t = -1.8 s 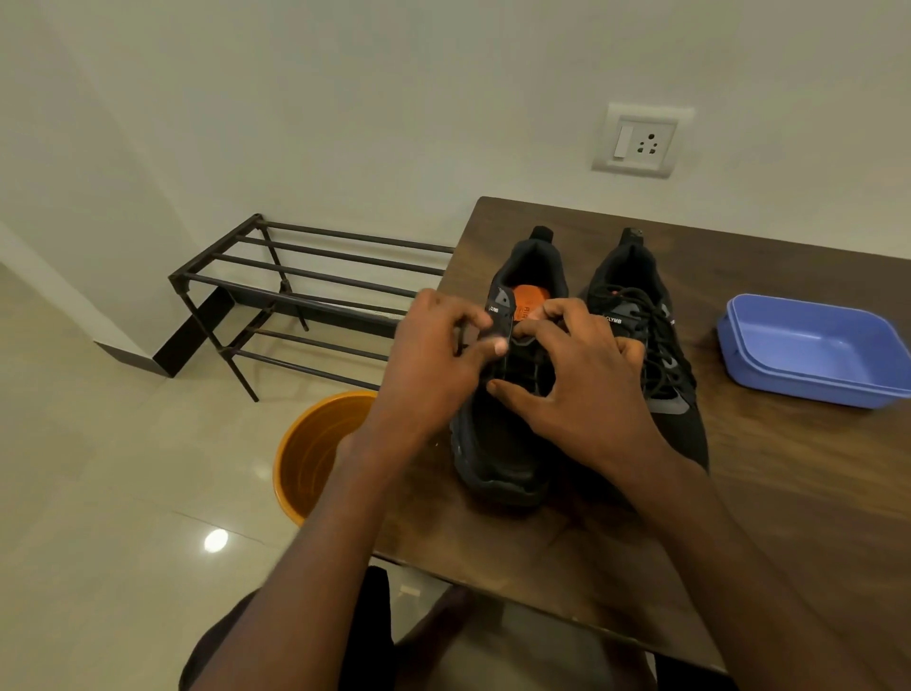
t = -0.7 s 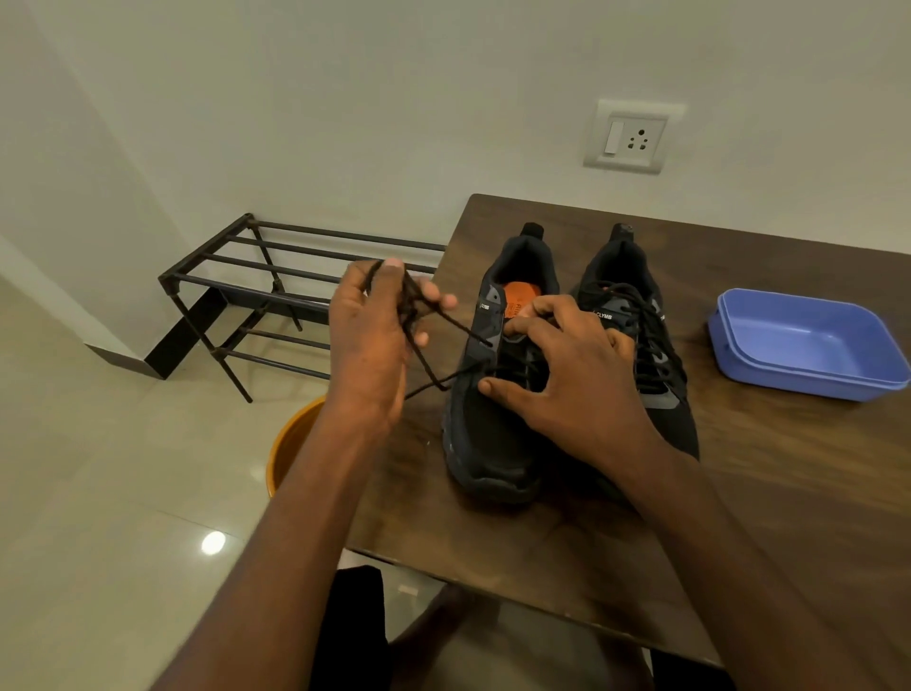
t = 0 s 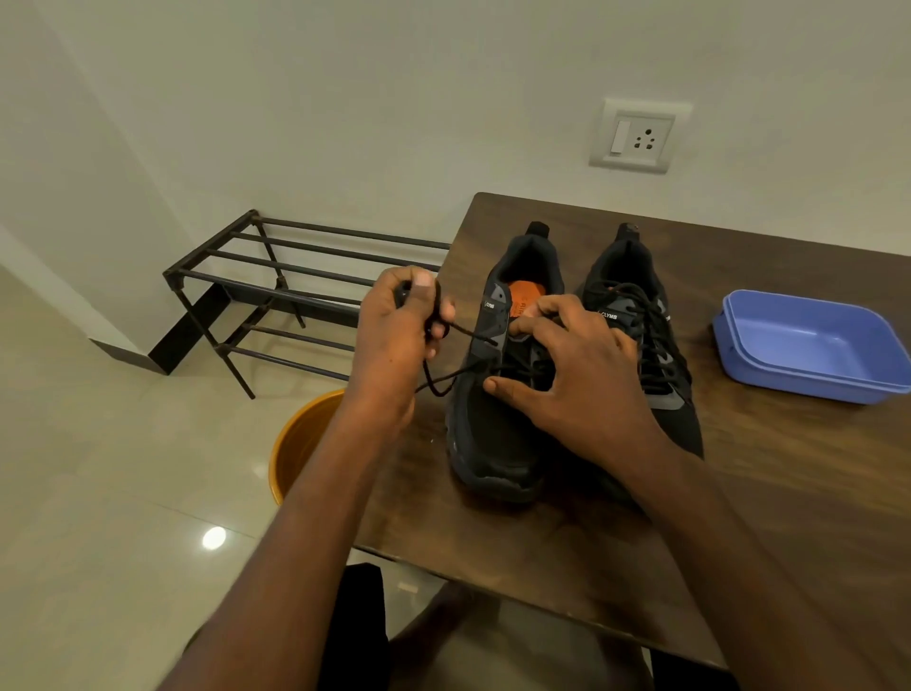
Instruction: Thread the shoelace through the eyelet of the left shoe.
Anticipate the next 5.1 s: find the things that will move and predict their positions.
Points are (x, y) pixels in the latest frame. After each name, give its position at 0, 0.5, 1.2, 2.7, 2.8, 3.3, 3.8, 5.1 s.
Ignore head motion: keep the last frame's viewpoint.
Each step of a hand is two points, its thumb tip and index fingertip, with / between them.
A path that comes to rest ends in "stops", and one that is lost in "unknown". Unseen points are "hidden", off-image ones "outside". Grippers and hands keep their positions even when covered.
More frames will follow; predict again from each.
black shoelace: (448, 342) (478, 335) (476, 336) (548, 319) (551, 323) (559, 322) (522, 330) (530, 344)
left hand: (427, 274)/(439, 281) (463, 308)/(460, 311) (459, 307)/(458, 320) (497, 318)/(489, 339) (528, 313)/(510, 280) (538, 332)/(539, 325) (514, 331)/(525, 324) (517, 346)/(524, 329)
right hand: (486, 381)/(509, 324) (486, 380)/(511, 324) (485, 355)/(501, 328) (628, 294)/(623, 298) (589, 313)/(582, 317) (594, 311)/(579, 299) (548, 363)/(522, 318) (564, 343)/(543, 323)

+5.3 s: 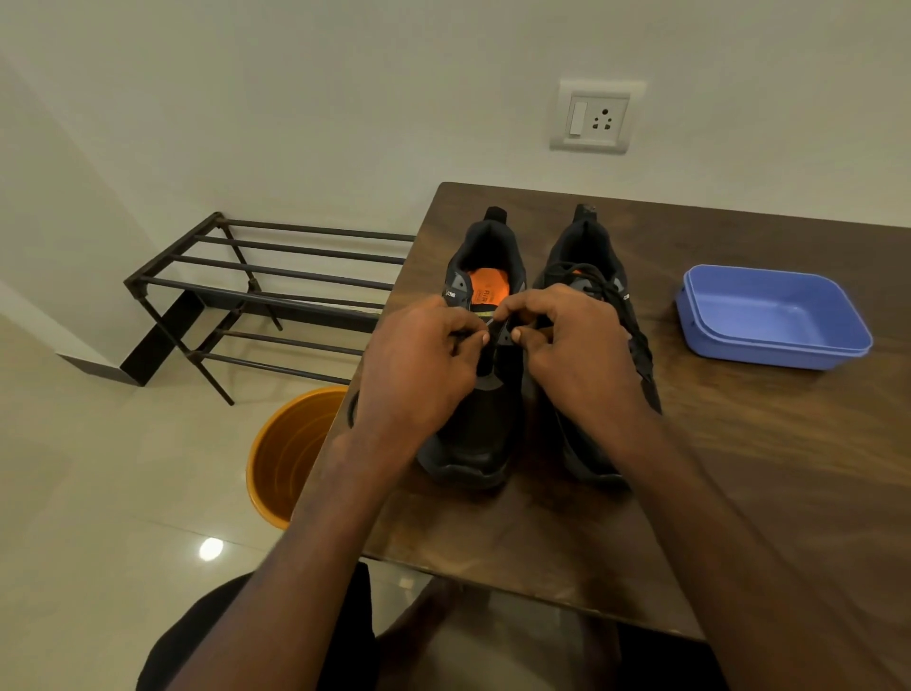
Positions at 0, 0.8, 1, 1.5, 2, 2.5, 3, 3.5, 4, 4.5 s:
black shoelace: (491, 331) (494, 331) (495, 327) (484, 334) (517, 334) (547, 304) (538, 313) (499, 332) (484, 340) (476, 331)
left hand: (484, 329)/(487, 319) (488, 322)/(485, 327) (487, 331)/(482, 340) (449, 313)/(473, 296) (444, 325)/(473, 303) (461, 322)/(477, 303) (470, 327)/(479, 305) (446, 325)/(480, 304) (435, 329)/(450, 290) (441, 275)/(450, 285)
right hand: (519, 329)/(498, 309) (517, 333)/(499, 305) (515, 331)/(497, 303) (504, 327)/(506, 323) (621, 267)/(642, 226) (605, 265)/(619, 236) (585, 284)/(597, 251) (519, 324)/(524, 307) (524, 331)/(527, 332) (507, 304)/(503, 332)

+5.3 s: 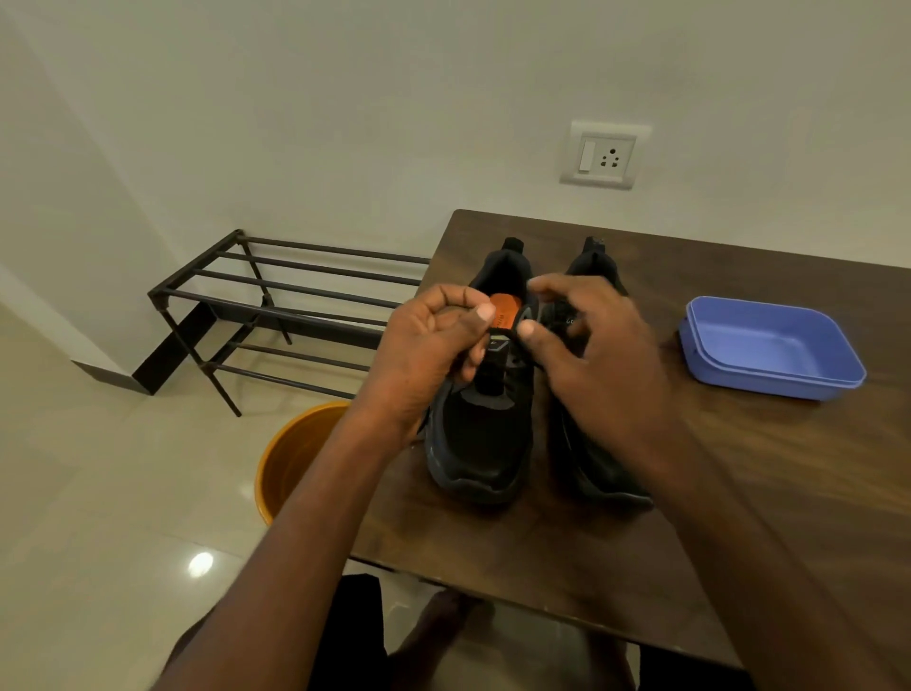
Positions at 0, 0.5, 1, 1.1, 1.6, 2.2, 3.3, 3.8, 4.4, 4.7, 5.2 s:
black shoelace: (494, 356) (491, 323) (489, 342) (488, 340) (483, 341) (452, 338) (441, 327) (428, 329) (472, 345) (503, 347) (504, 340)
black sneaker with orange insole: (490, 380) (490, 380) (484, 381) (485, 380) (484, 382) (470, 383) (476, 381) (469, 383) (484, 386) stops
left hand: (484, 312)/(486, 309) (470, 307)/(472, 310) (485, 337)/(473, 343) (483, 333)/(475, 346) (479, 333)/(474, 328) (408, 273)/(417, 270) (398, 284)/(414, 286) (399, 303)/(407, 305) (405, 320)/(404, 324) (442, 296)/(444, 287) (438, 331)/(439, 328)
right hand: (527, 325)/(532, 288) (513, 323)/(501, 311) (498, 325)/(495, 315) (499, 328)/(497, 314) (491, 335)/(486, 325) (457, 365)/(484, 301) (460, 365)/(489, 306) (428, 370)/(445, 365) (527, 307)/(537, 306) (599, 285)/(590, 280) (632, 289)/(616, 283)

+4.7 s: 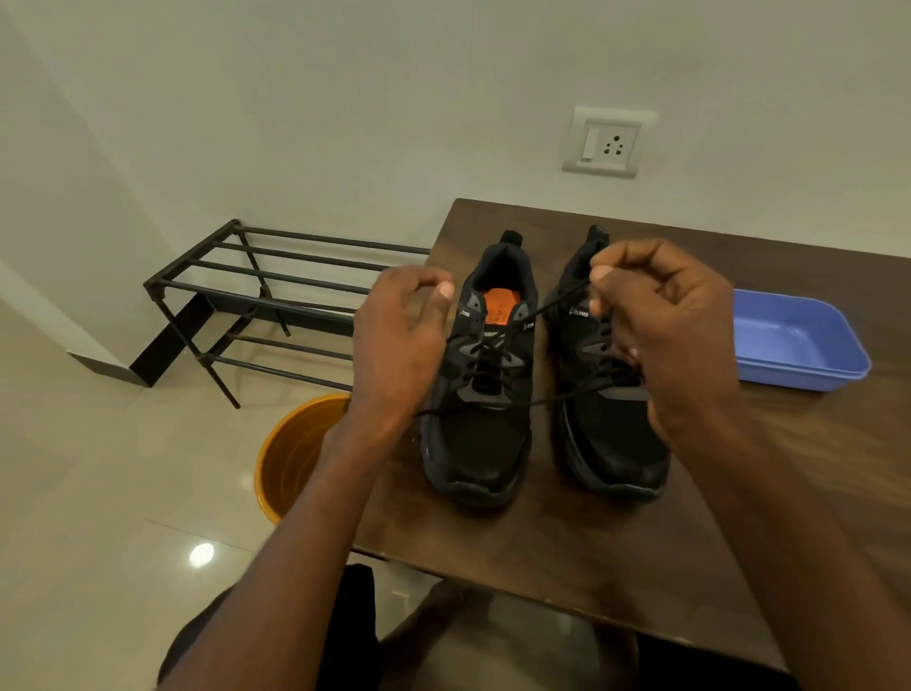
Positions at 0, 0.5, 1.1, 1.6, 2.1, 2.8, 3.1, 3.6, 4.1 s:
left hand: (443, 285)/(444, 277) (439, 322)/(439, 319) (440, 306)/(437, 328) (470, 328)/(472, 317) (498, 325)/(504, 318) (488, 326)/(495, 310) (498, 336)/(508, 323) (492, 333)/(493, 327) (500, 340)/(511, 343)
right hand: (604, 274)/(595, 269) (638, 278)/(621, 273) (588, 300)/(577, 291) (572, 302)/(561, 288) (517, 312)/(505, 289) (530, 329)/(513, 311) (531, 332)/(513, 314) (527, 332)/(507, 314) (537, 330)/(511, 310)

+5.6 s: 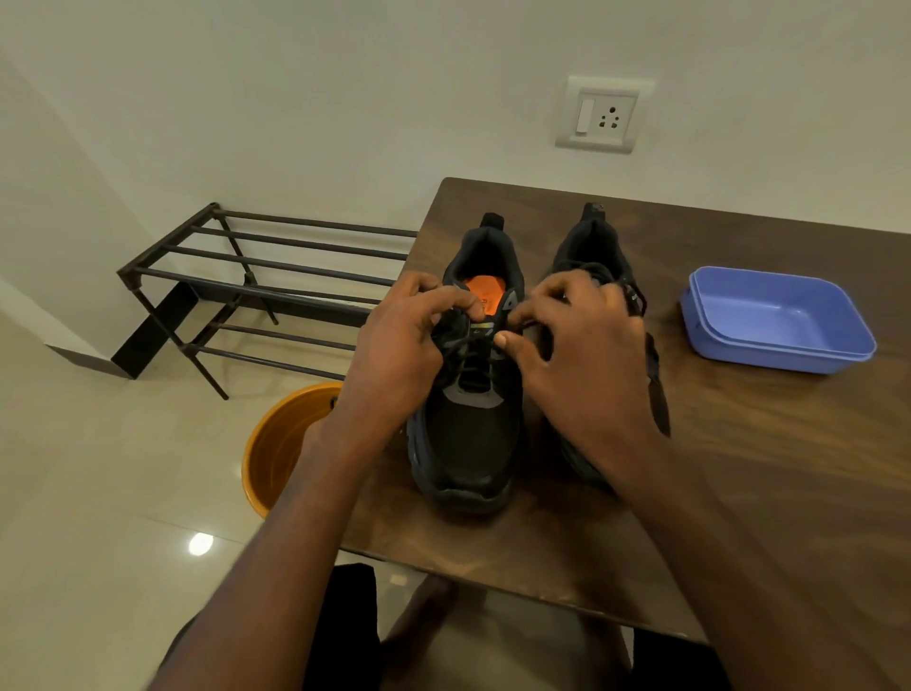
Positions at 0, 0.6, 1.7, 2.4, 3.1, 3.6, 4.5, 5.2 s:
black shoelace: (481, 339) (513, 324) (498, 334) (484, 346) (564, 269) (483, 310) (484, 300) (475, 300)
left hand: (445, 330)/(478, 308) (441, 332)/(478, 309) (443, 320)/(481, 307) (449, 308)/(452, 279) (507, 273)/(537, 284) (449, 271)/(453, 253) (457, 281)/(459, 278) (480, 307)/(471, 265)
right hand: (504, 333)/(515, 316) (573, 298)/(569, 295) (541, 317)/(555, 300) (522, 329)/(552, 368) (591, 206)/(529, 204) (551, 286)/(573, 235) (475, 311)/(477, 275) (502, 281)/(491, 277)

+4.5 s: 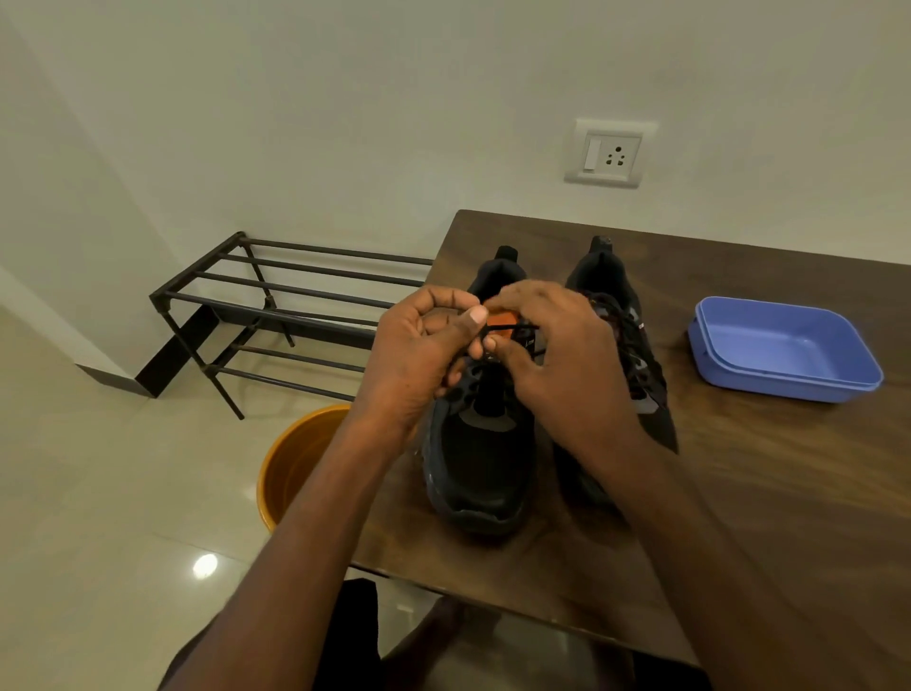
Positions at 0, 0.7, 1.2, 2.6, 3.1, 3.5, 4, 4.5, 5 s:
black shoelace: (498, 328) (490, 328) (485, 328) (441, 312) (443, 308) (453, 314) (449, 313) (461, 328) (445, 318)
left hand: (473, 310)/(474, 307) (493, 334)/(485, 295) (472, 333)/(455, 322) (391, 265)/(402, 265) (387, 266)/(407, 268) (421, 286)/(435, 290) (410, 288)/(426, 289) (439, 314)/(443, 315) (402, 295)/(411, 297)
right hand: (489, 338)/(491, 304) (515, 310)/(505, 306) (513, 326)/(506, 326) (468, 368)/(500, 311) (469, 365)/(507, 303) (467, 367)/(505, 300) (467, 367)/(506, 302) (468, 368)/(505, 308) (453, 370)/(467, 317)

